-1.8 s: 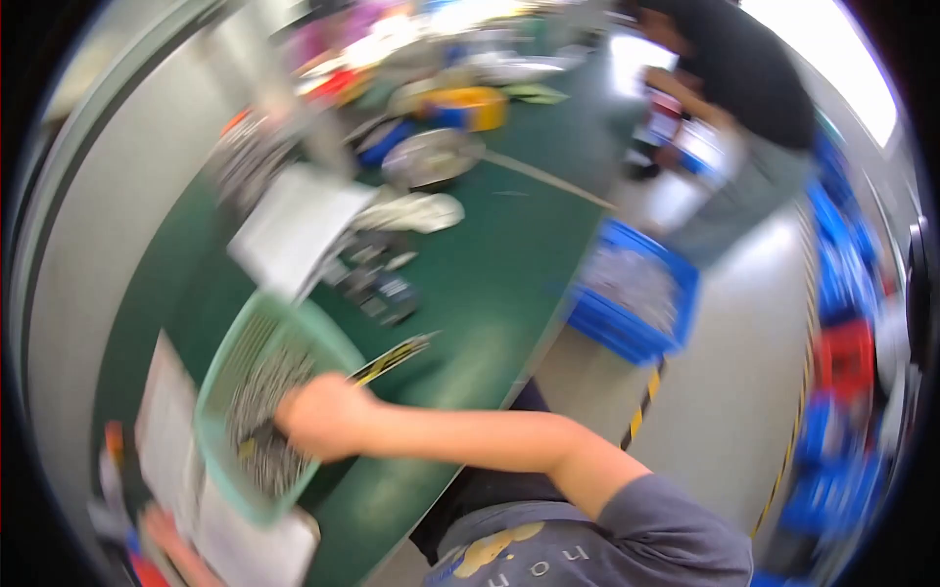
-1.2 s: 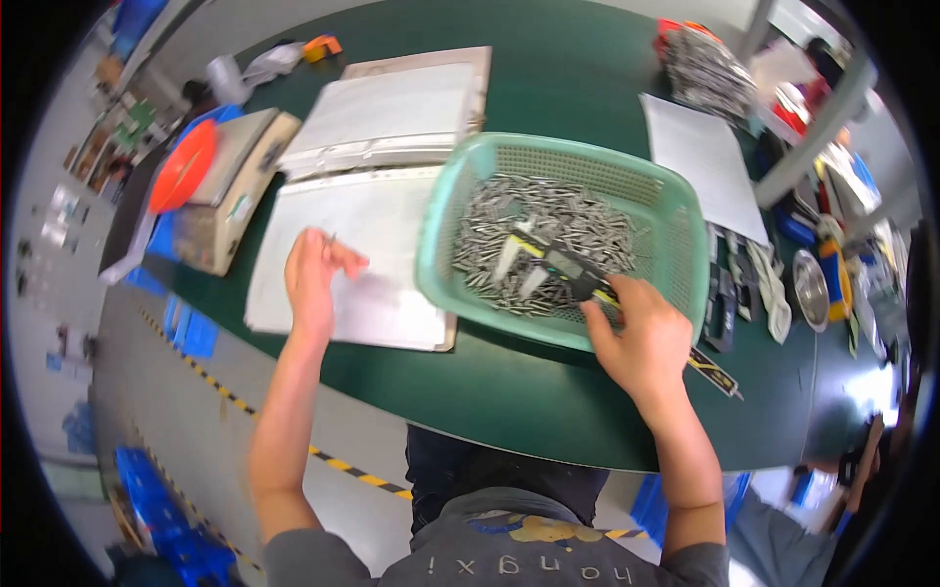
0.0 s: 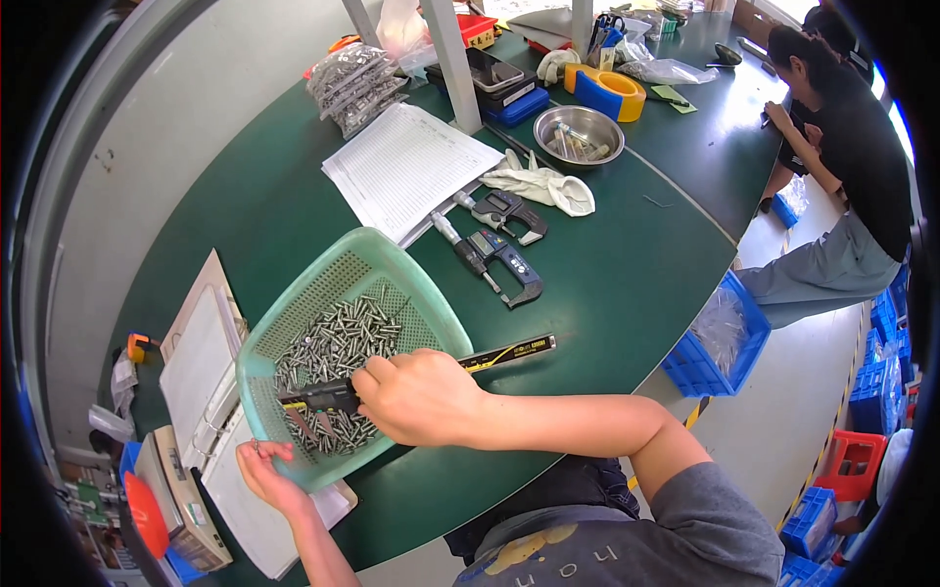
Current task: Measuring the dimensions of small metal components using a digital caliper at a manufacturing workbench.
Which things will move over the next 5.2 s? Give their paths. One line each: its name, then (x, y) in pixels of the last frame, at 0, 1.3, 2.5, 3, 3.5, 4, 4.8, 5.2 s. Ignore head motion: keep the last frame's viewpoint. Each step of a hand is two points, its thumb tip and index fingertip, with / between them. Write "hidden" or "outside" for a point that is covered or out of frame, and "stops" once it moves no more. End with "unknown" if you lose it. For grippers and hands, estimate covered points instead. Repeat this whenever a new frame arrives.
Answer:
digital caliper: (338, 395) (479, 199) (434, 170) (465, 159) (461, 145) (431, 206) (461, 153) (415, 177)
grey micrometer: (507, 214) hidden (521, 225) (547, 225) (536, 201) (524, 178) hidden hidden
dark blue digital micrometer: (495, 263) (495, 263) (495, 263) (495, 263) (495, 263) (509, 273) (531, 227) hidden
left hand: (237, 449)/(261, 447) (240, 450)/(265, 450) (253, 459)/(277, 464) (250, 457)/(275, 461) (253, 460)/(275, 462) (250, 458)/(271, 461) (249, 455)/(273, 458) (315, 442)/(337, 444)
right hand: (369, 409)/(380, 391) (489, 221)/(522, 224) (466, 202)/(484, 186) (497, 202)/(515, 191) (499, 174)/(509, 162) (466, 242)/(491, 229) (494, 194)/(508, 179) (443, 220)/(486, 213)

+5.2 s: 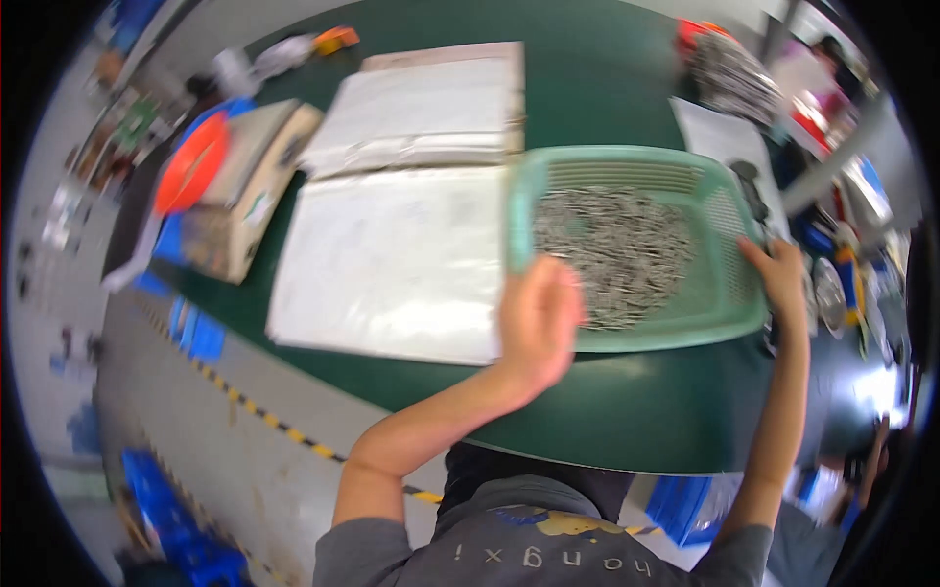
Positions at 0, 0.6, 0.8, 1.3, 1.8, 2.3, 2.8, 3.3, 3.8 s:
digital caliper: (754, 198) (775, 229) (778, 239) (773, 242) (782, 249) (797, 265) (796, 231) (661, 209) (599, 239)
green plastic basket of metal pins: (634, 249) (665, 252) (660, 249) (660, 251) (643, 248) stops
small metal pin: hidden hidden hidden hidden (400, 349) (387, 357) (425, 374) (523, 325) (511, 334)
left hand: (569, 276)/(570, 296) (282, 283)/(287, 278) (290, 296)/(297, 288) (331, 318)/(334, 325) (394, 352)/(388, 350) (388, 365)/(375, 358) (423, 382)/(410, 363) (514, 335)/(513, 312) (504, 342)/(506, 317)
right hand: (743, 242)/(760, 268) (773, 257)/(788, 273) (774, 263)/(791, 279) (779, 267)/(797, 283) (783, 270)/(797, 285) (794, 292)/(802, 303) (798, 268)/(808, 252) (678, 247)/(696, 212) (617, 260)/(648, 232)

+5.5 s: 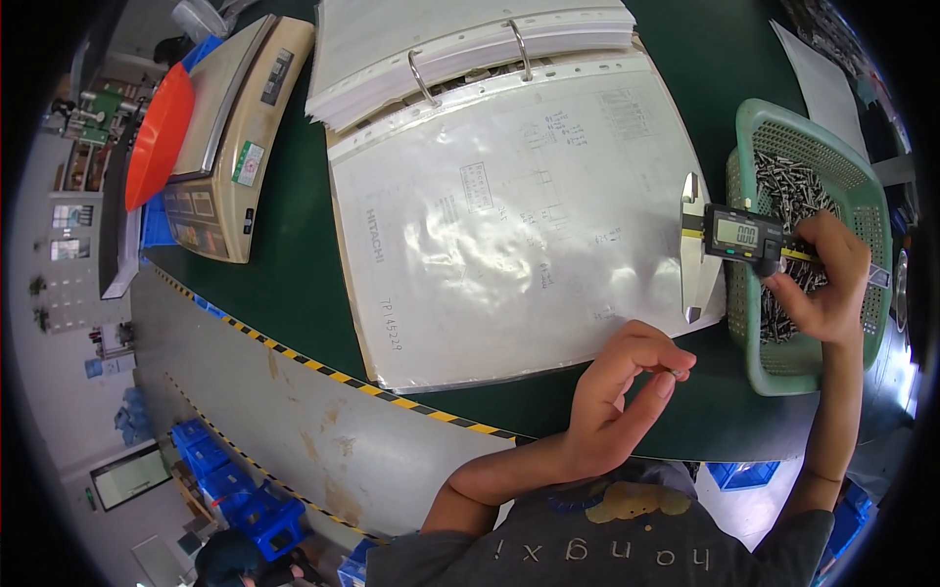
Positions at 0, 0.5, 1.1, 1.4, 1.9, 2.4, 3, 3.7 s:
digital caliper: (743, 238) (759, 239) (735, 320) (712, 354) (707, 357) (691, 362) (702, 362) (706, 349)
small metal pin: (677, 374) (599, 378) (591, 348) (598, 354) (599, 374) (587, 383) (593, 376) (567, 344)
left hand: (660, 383)/(684, 363) (597, 388)/(591, 370) (566, 367)/(569, 337) (571, 376)/(577, 342) (582, 389)/(589, 362) (573, 400)/(580, 373) (577, 395)/(581, 361) (530, 352)/(555, 337)
right hand: (768, 277)/(804, 241) (765, 298)/(812, 242) (762, 345)/(803, 275) (761, 348)/(772, 299) (752, 345)/(764, 299) (741, 354)/(759, 309) (743, 364)/(766, 305) (754, 343)/(759, 296)

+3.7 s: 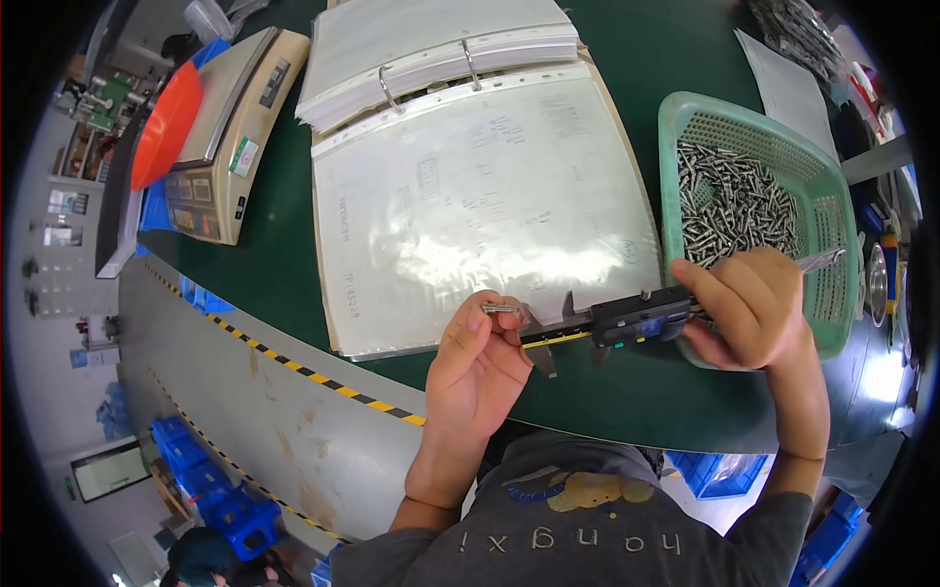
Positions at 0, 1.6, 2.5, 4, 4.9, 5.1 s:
digital caliper: (639, 317) (636, 317) (628, 320) (761, 151) (845, 125) (841, 154)
small metal pin: (501, 308) (518, 317) (519, 323) (516, 333) hidden hidden
left hand: (467, 314)/(490, 302) (491, 336)/(501, 310) (499, 341)/(505, 324) (493, 352)/(488, 322) (689, 229)/(690, 226) (708, 244)/(702, 230)
right hand: (691, 314)/(686, 263) (688, 322)/(691, 265) (683, 318)/(702, 278) (775, 227)/(808, 188) (853, 213)/(874, 192) (831, 215)/(857, 189)

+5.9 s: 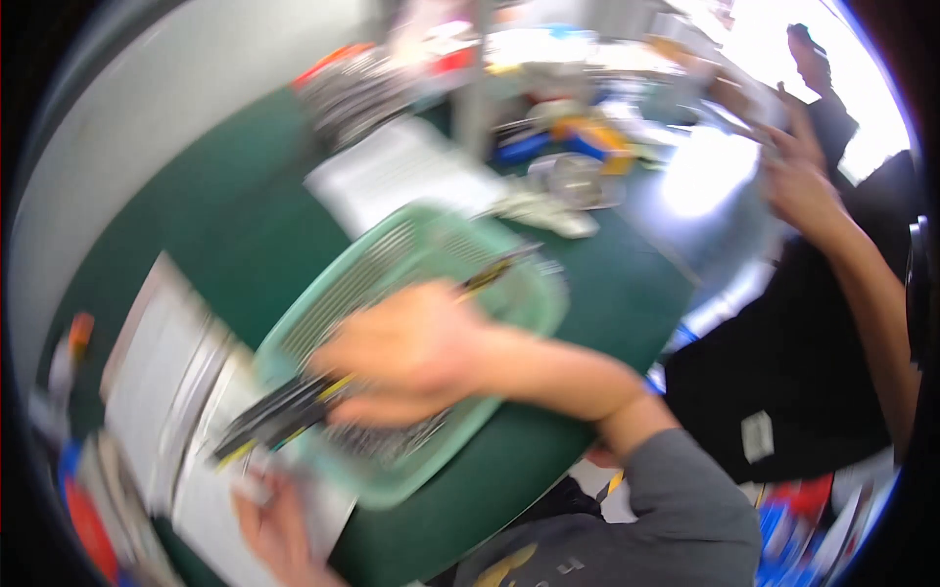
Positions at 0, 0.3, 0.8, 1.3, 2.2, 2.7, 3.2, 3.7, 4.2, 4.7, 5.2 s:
digital caliper: (286, 411) (362, 431) (366, 428) (363, 432) (362, 437) (359, 436) (402, 317) (390, 354) (388, 400) (377, 466) (372, 466)
small metal pin: hidden (272, 457) (287, 463) (289, 471) (287, 472) (286, 471) (207, 540) (282, 543) (278, 541) (303, 509) (300, 516)
left hand: (238, 482)/(243, 458) (260, 478)/(259, 452) (271, 478)/(278, 457) (277, 485)/(280, 464) (274, 486)/(279, 465) (273, 484)/(276, 463) (213, 561)/(206, 543) (283, 550)/(276, 541) (276, 558)/(272, 545) (294, 526)/(290, 510) (290, 531)/(288, 516)
right hand: (355, 406)/(342, 357) (401, 416)/(359, 384) (400, 413)/(363, 381) (396, 414)/(364, 382) (397, 419)/(381, 386) (393, 420)/(377, 389) (424, 343)/(412, 294) (411, 366)/(391, 324) (401, 409)/(379, 356) (400, 446)/(373, 413) (396, 446)/(373, 411)

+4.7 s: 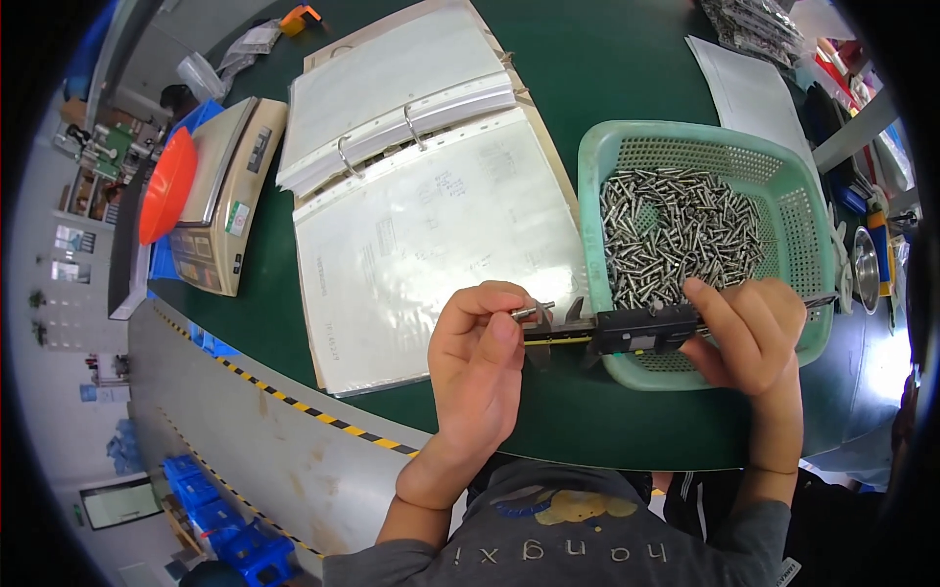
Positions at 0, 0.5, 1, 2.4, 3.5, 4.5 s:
digital caliper: (643, 329) (641, 325) (639, 329) (649, 318) (638, 335) (712, 271)
small metal pin: (530, 310) (516, 315) (524, 323) (508, 320) (530, 328) hidden
left hand: (499, 321)/(508, 300) (487, 323)/(497, 304) (503, 331)/(509, 311) (491, 336)/(485, 303) (518, 347)/(515, 321) (471, 363)/(469, 361)
right hand: (683, 329)/(698, 281) (683, 328)/(699, 279) (683, 329)/(710, 289) (678, 336)/(710, 288) (675, 340)/(717, 306) (719, 296)/(751, 253)

